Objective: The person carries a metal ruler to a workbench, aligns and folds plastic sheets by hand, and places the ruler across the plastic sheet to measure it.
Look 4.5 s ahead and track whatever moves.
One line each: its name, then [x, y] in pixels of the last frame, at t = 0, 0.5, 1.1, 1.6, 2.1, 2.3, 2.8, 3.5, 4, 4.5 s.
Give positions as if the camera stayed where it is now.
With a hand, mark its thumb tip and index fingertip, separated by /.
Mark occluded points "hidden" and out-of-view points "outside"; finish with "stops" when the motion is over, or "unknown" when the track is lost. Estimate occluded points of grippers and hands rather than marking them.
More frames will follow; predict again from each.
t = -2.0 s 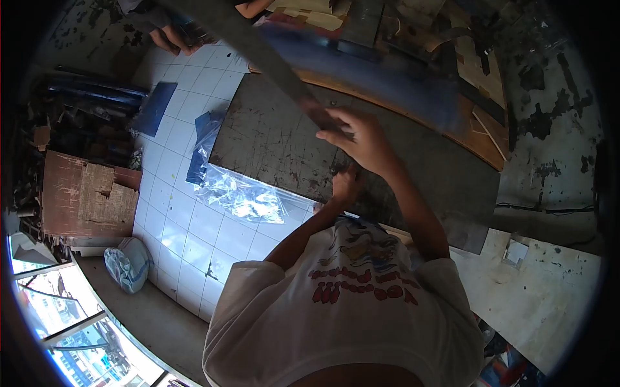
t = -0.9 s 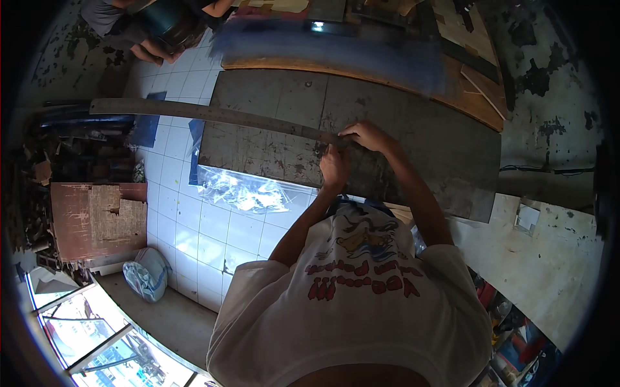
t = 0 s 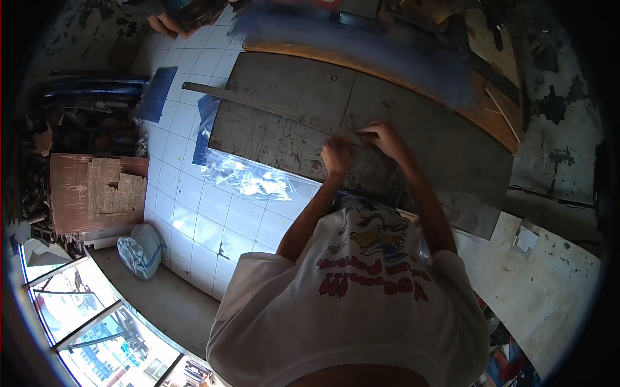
long metal ruler: [281, 112] [266, 110] [280, 113] [282, 116] [292, 117] [283, 114] [283, 116] [279, 115] stops
left hand: [350, 136]/[344, 146] [347, 135]/[342, 143] [348, 135]/[347, 147] [343, 144]/[341, 133] [344, 144]/[344, 132] [344, 145]/[343, 132] [339, 151]/[343, 133] [335, 150]/[339, 132] [244, 118]/[240, 106] [244, 117]/[243, 107]
right hand: [366, 139]/[361, 133] [366, 148]/[363, 141] [367, 148]/[364, 141] [367, 148]/[368, 140] [373, 146]/[376, 139] [369, 145]/[372, 136] stops

